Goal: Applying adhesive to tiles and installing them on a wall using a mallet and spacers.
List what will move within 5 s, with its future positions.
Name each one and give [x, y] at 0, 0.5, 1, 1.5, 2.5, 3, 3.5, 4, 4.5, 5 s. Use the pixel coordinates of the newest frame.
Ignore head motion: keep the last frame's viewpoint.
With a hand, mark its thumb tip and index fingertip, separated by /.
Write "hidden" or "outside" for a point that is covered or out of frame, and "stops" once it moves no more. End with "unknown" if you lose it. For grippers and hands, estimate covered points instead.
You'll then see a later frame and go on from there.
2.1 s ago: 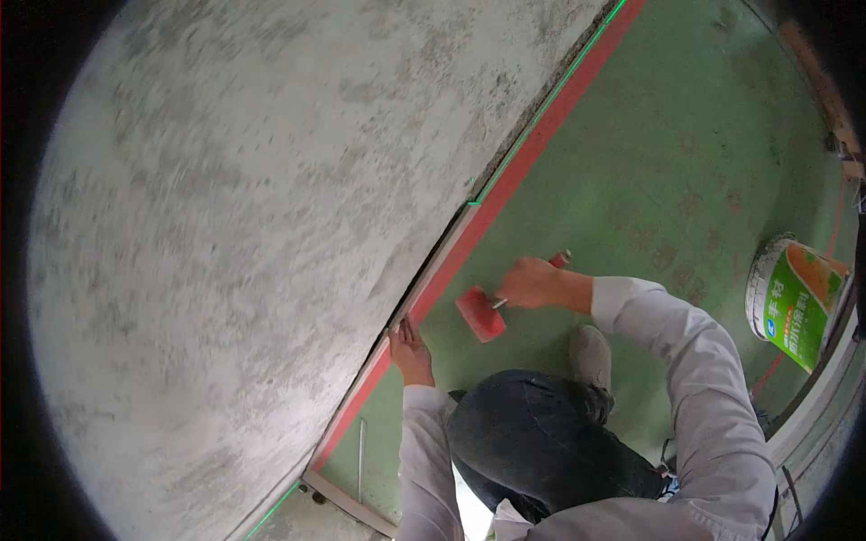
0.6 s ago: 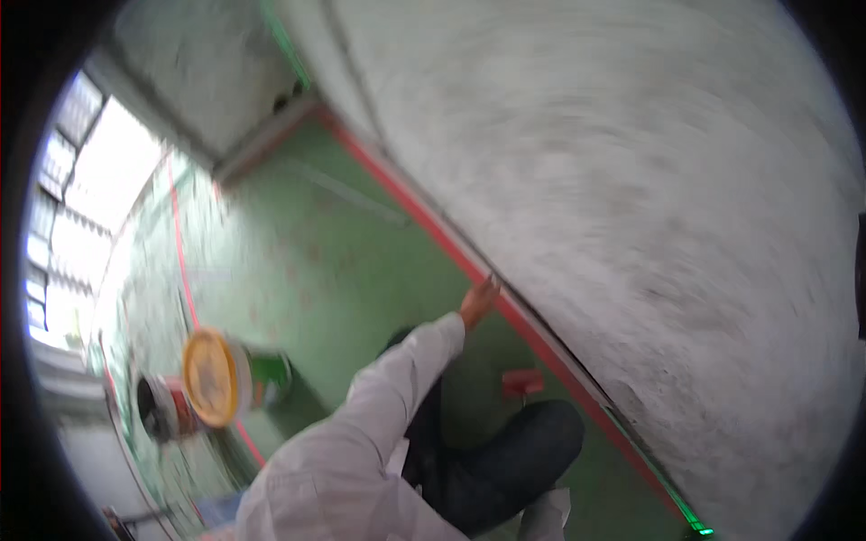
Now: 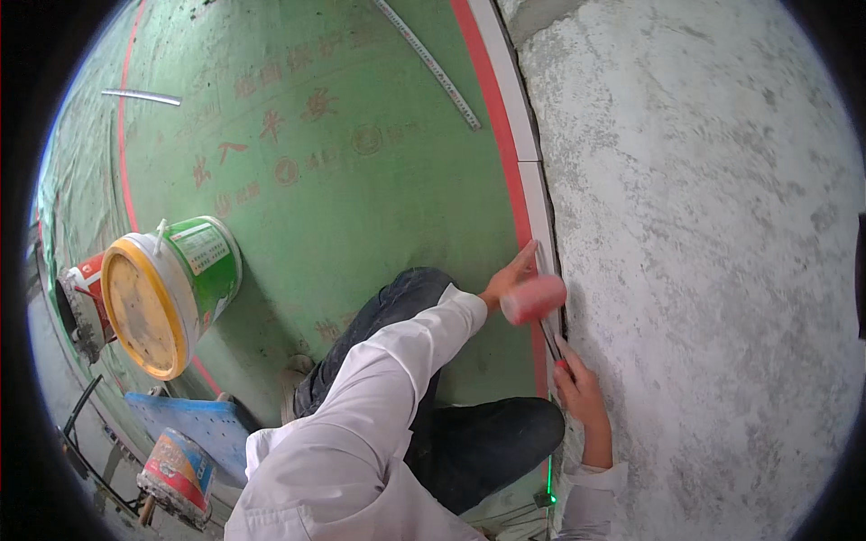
red rubber mallet: [540, 314] [489, 219] [501, 215] [515, 225] [535, 370] [528, 389] [535, 373] [536, 407] [536, 403] [530, 407]
left hand: [538, 282]/[532, 247] [545, 284]/[533, 244] [540, 278]/[539, 263] [548, 277]/[544, 247] [533, 267]/[527, 229] [531, 260]/[529, 223] [519, 230]/[551, 219] [544, 250]/[533, 207] [545, 252]/[532, 209] unknown
right hand: [553, 373]/[557, 343] [507, 269]/[511, 240] [520, 263]/[524, 233] [528, 272]/[531, 245] [547, 415]/[554, 389] [513, 416]/[520, 403] [508, 397]/[518, 385] [506, 413]/[516, 413] [508, 410]/[519, 411] [501, 411]/[512, 412]

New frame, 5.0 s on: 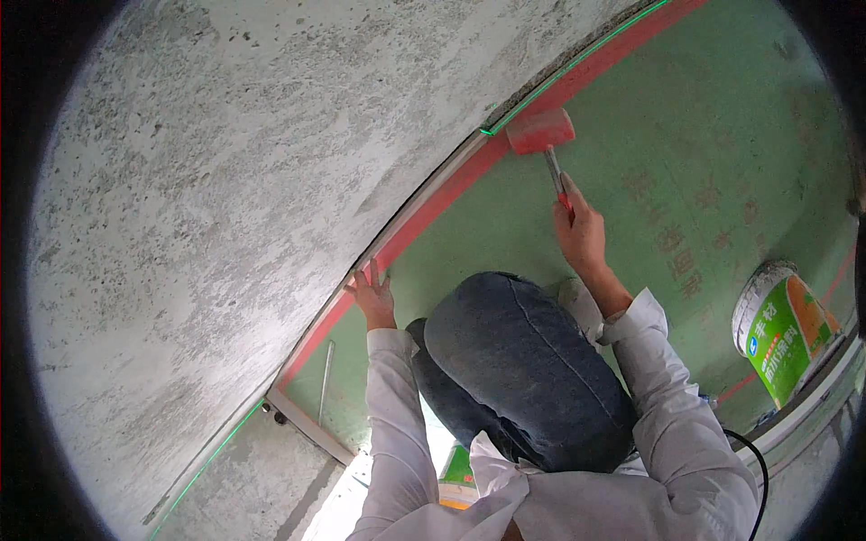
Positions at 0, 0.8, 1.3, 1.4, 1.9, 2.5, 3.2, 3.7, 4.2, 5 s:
red rubber mallet: [547, 146] [539, 161] [472, 208] [489, 214] [462, 203] [463, 218] [458, 221] [483, 213] [385, 292] [345, 326]
right hand: [560, 208]/[565, 177] [557, 222]/[560, 191] [517, 248]/[506, 225] [517, 249]/[505, 226] [507, 241]/[495, 219] [512, 256]/[498, 235] [487, 238]/[470, 216] [586, 230]/[572, 218] [393, 280]/[390, 268] [355, 317]/[350, 307]

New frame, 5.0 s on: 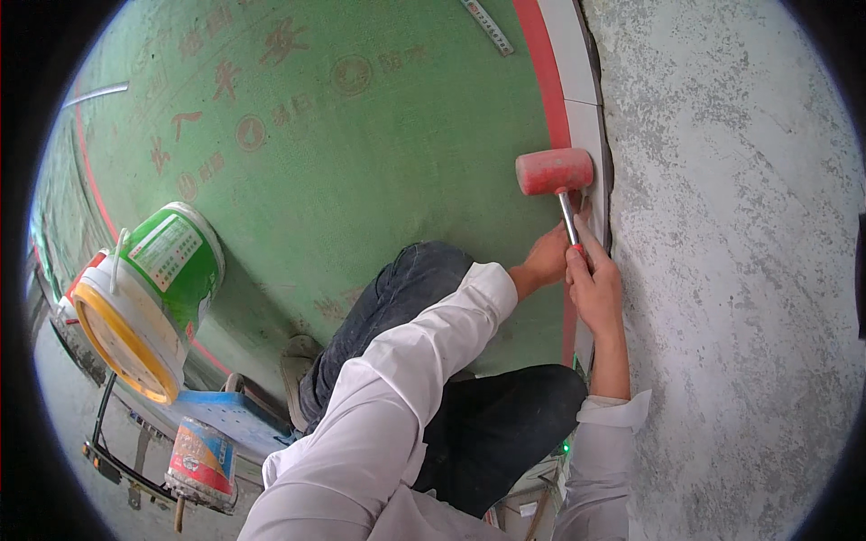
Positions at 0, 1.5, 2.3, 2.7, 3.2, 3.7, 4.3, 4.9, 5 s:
red rubber mallet: [560, 188] [523, 186] [505, 219] stops
left hand: [585, 255]/[585, 204] [566, 281]/[574, 243] [388, 494]/[367, 470] outside [117, 496]/[129, 497] unknown
right hand: [572, 252]/[575, 221] [541, 249]/[551, 222] [560, 448]/[556, 439] outside/[490, 527] unknown

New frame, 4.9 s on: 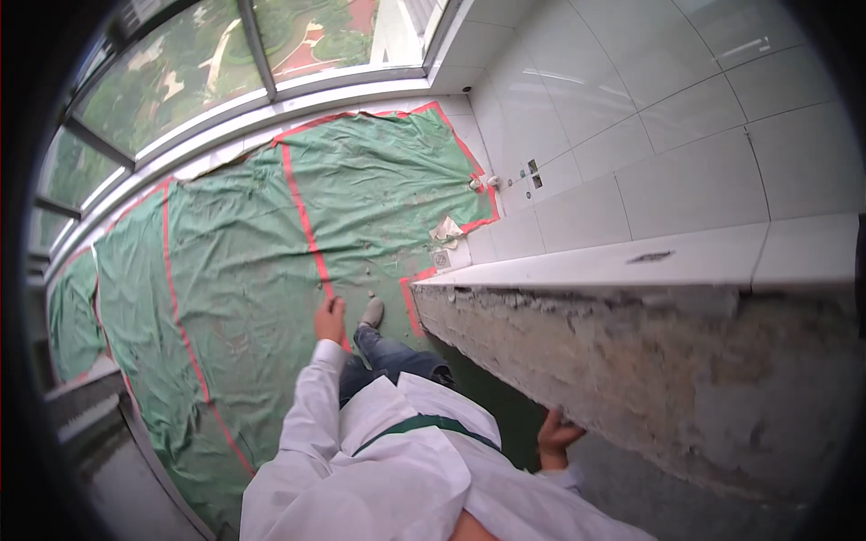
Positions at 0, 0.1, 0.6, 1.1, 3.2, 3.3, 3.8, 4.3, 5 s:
small tile spacer wedge: hidden hidden hidden hidden hidden hidden hidden [534, 493] [559, 474]
left hand: [341, 299]/[343, 297] [372, 290]/[372, 288] [524, 250]/[522, 251] [607, 198]/[603, 205] [425, 223]/[423, 225] [389, 250]/[389, 249] [473, 409]/[469, 405] [536, 488]/[531, 485] [558, 469]/[555, 469]
right hand: [554, 408]/[586, 396] [549, 413]/[578, 400] [542, 426]/[561, 433] [520, 440]/[522, 452] [528, 388]/[554, 413] [526, 392]/[558, 412] [482, 449]/[483, 447] [532, 495]/[532, 494] [558, 476]/[558, 476]

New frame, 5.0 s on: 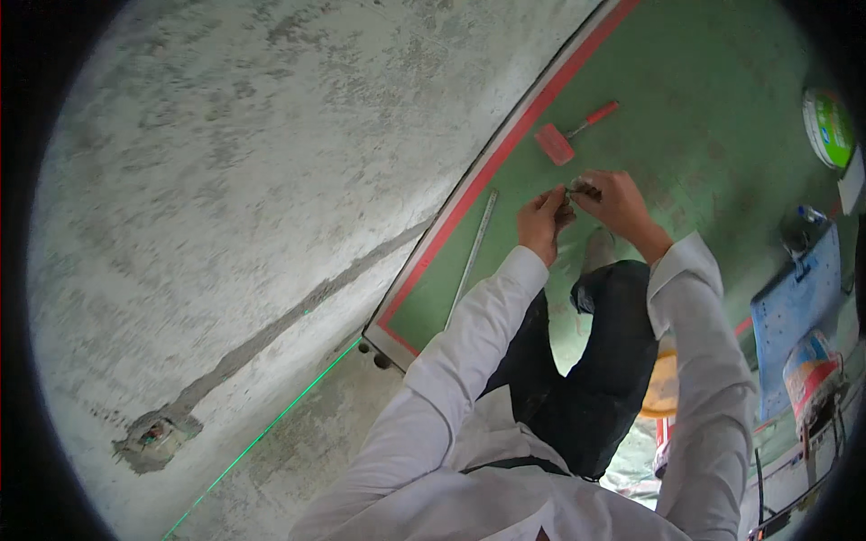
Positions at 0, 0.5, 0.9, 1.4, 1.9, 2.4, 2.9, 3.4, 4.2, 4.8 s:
small tile spacer wedge: [571, 188] [544, 161] [506, 148] stops
left hand: [559, 188]/[563, 193] [508, 164]/[501, 157] [489, 159]/[484, 153] [490, 160]/[484, 153] [512, 168]/[512, 167] [525, 207]/[525, 209] [504, 157]/[503, 162] [509, 153]/[505, 156] [491, 153]/[484, 148] [492, 150]/[488, 148]
right hand: [578, 198]/[580, 187] [543, 166]/[544, 161] [509, 154]/[510, 149] [508, 157]/[509, 150] [541, 94]/[545, 98] [548, 72]/[551, 85] [544, 72]/[546, 86] [544, 74]/[548, 88] [545, 75]/[551, 92] [550, 76]/[552, 83]

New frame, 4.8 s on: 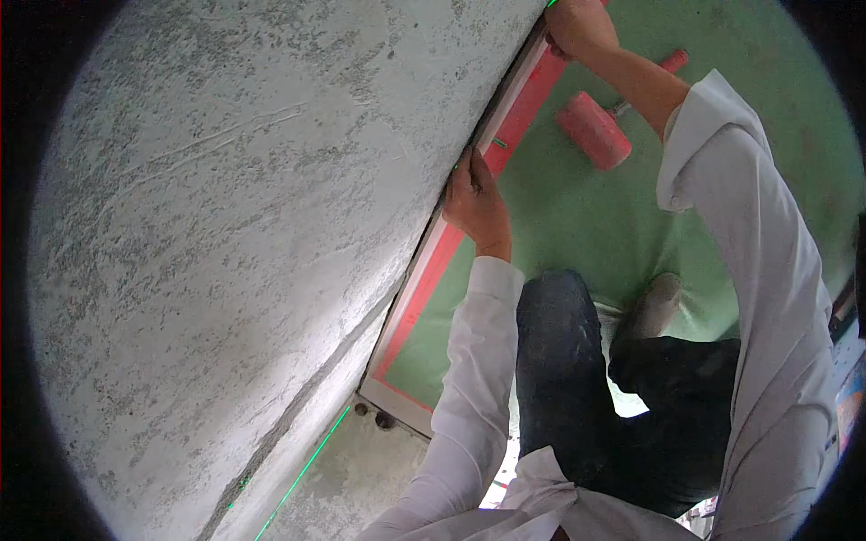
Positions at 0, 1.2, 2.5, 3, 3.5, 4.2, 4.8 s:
left hand: [474, 156]/[467, 152] [499, 167]/[491, 164] [457, 139]/[481, 140] [476, 131]/[492, 141] [458, 140]/[469, 142] [616, 43]/[585, 25] [543, 13]/outside
right hand: [556, 14]/[561, 25] [553, 7]/[559, 31] [545, 9]/[562, 37] [568, 41]/[586, 44] [505, 167]/[506, 148] [497, 160]/[496, 138] [489, 146]/[485, 138]

